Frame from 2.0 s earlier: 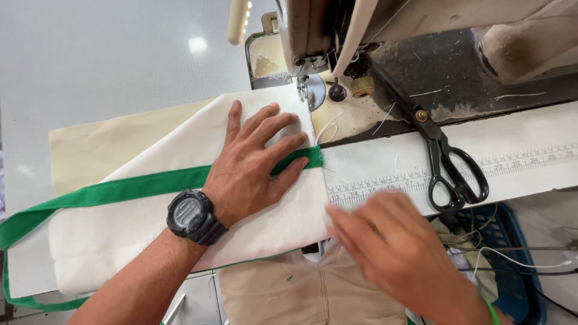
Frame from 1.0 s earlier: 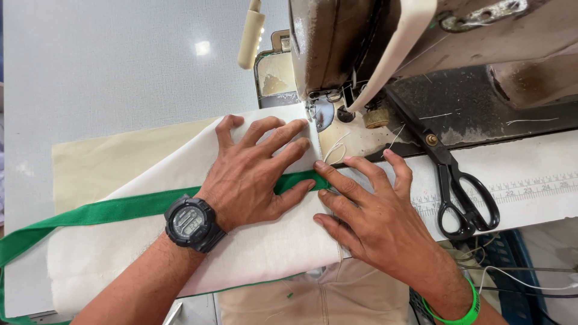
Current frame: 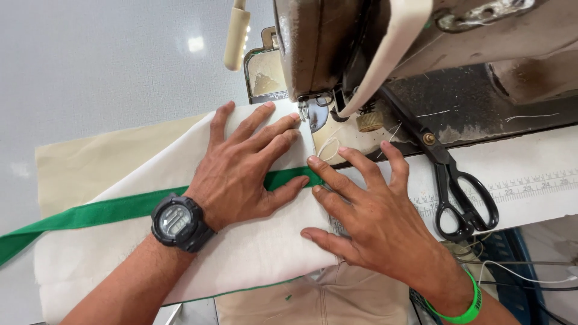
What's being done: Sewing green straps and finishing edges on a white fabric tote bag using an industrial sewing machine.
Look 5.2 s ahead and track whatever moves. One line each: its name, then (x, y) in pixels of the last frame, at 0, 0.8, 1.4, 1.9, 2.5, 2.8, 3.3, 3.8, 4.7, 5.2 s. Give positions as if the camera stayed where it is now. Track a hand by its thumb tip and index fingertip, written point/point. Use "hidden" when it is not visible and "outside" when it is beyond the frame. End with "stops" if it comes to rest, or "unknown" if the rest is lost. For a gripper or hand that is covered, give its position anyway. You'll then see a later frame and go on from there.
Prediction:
white tote bag with green straps: (181, 226) (181, 206) (178, 205) (175, 202) (174, 197) (170, 193) (172, 182) (174, 170) (175, 190) (167, 172)
left hand: (304, 177)/(294, 138) (299, 143)/(288, 102) (296, 147)/(304, 144) (296, 149)/(302, 146) (295, 146)/(302, 143) (292, 137)/(299, 134) (292, 124)/(297, 125) (301, 130)/(294, 116) (316, 305)/(320, 291) (340, 256)/(336, 233)
right hand: (300, 231)/(319, 193) (298, 197)/(312, 158) (323, 198)/(326, 163) (348, 147)/(312, 132) (340, 133)/(313, 129) (356, 137)/(311, 120) (350, 136)/(316, 116) (352, 140)/(326, 120) (342, 277)/(333, 270) unknown

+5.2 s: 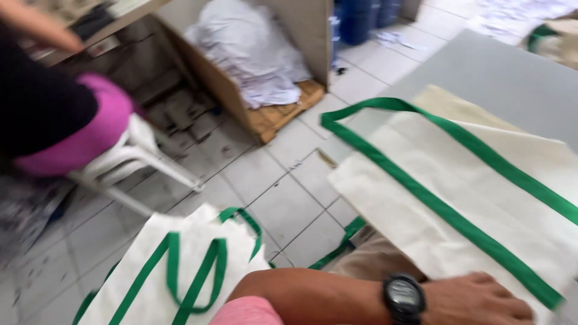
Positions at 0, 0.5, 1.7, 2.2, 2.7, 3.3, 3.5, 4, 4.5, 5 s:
white tote bag with green straps: (470, 181) (460, 208) (503, 206) (506, 212) (506, 211) (508, 214) (520, 217) (515, 206) (510, 209) (520, 211)
left hand: outside outside outside outside outside outside outside outside (560, 323)/(576, 308) (569, 323)/(569, 303)

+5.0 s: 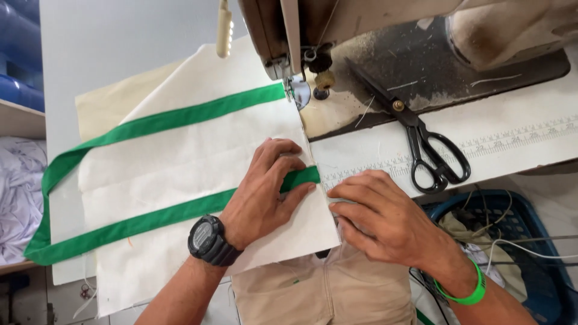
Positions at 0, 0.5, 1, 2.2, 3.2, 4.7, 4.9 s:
white tote bag with green straps: (197, 162) (197, 163) (199, 164) (192, 157) (192, 157) stops
left hand: (313, 185)/(302, 169) (284, 178)/(320, 171) (281, 170)/(313, 174) (296, 157)/(297, 141) (299, 188)/(301, 181) (295, 173)/(294, 148) (294, 172)/(294, 146)
right hand: (336, 218)/(332, 206) (333, 197)/(336, 181) (335, 182)/(334, 172) (326, 193)/(326, 194) (321, 195)/(328, 200) (319, 206)/(326, 203) (321, 204)/(328, 201)

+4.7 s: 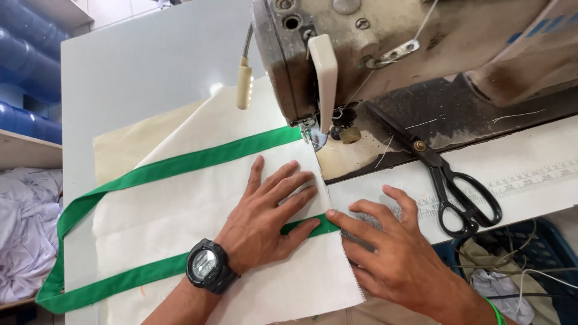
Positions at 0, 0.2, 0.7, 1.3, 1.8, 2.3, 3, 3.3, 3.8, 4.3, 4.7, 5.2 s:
white tote bag with green straps: (206, 206) (208, 204) (203, 195) (200, 174) (197, 159) (185, 152) (196, 151) (199, 151) (198, 150) (191, 149) (193, 145) (188, 147)
left hand: (317, 221)/(315, 193) (316, 219)/(314, 191) (313, 207)/(311, 179) (303, 182)/(304, 159) (297, 164)/(299, 139) (293, 153)/(290, 131) (310, 186)/(311, 166) (314, 186)/(314, 170) (325, 193)/(315, 169) (322, 192)/(314, 167) (318, 192)/(314, 164) (317, 192)/(319, 162)
right hand: (343, 255)/(350, 251) (345, 252)/(352, 249) (342, 235)/(347, 232) (334, 210)/(339, 208) (329, 193)/(329, 186) (334, 183)/(328, 176) (331, 212)/(331, 199) (330, 214)/(336, 205) (332, 215)/(333, 210) (330, 217)/(331, 212) (326, 219)/(328, 213) (325, 218)/(329, 214)

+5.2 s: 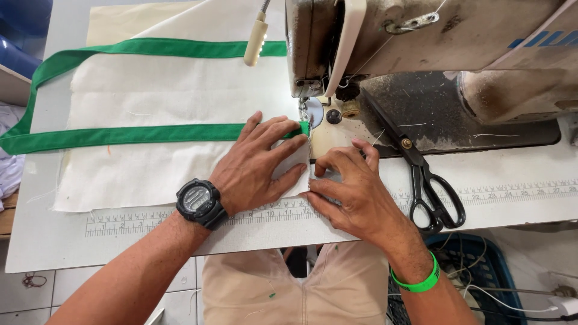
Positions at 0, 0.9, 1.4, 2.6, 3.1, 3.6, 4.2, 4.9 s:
white tote bag with green straps: (185, 92) (186, 88) (189, 86) (181, 78) (179, 67) (177, 73) (192, 75) (201, 70)
black tailor scissors: (413, 156) (413, 156) (413, 156) (413, 156) (413, 156) (413, 156) (414, 157) (385, 200)
left hand: (304, 167)/(311, 138) (303, 167)/(308, 133) (303, 160)/(303, 132) (301, 149)/(299, 118) (302, 147)/(298, 115) (301, 147)/(298, 114) (305, 152)/(298, 106) (305, 152)/(302, 92)
right hand: (306, 193)/(310, 189) (304, 192)/(305, 187) (305, 187)/(310, 184) (418, 218)/(418, 181) unknown

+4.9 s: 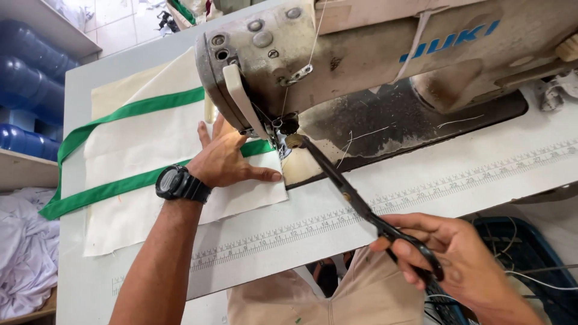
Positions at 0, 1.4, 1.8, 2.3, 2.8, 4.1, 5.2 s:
white tote bag with green straps: (176, 135) (167, 140) (164, 143) (163, 142) (164, 140) (163, 135) (163, 125)
black tailor scissors: (361, 208) (415, 116) stops
left hand: (280, 180)/(270, 127) (254, 171)/(235, 135) (278, 207)/(276, 198) (279, 198)/(277, 194) (279, 200)/(277, 195) (274, 178)/(270, 157) (269, 163)/(267, 148)
right hand: (413, 248)/(385, 221) (417, 155)/(421, 132) (352, 206)/(346, 186) (293, 208)/(284, 202) (293, 207)/(278, 197) (294, 215)/(280, 204) (292, 197)/(289, 187)

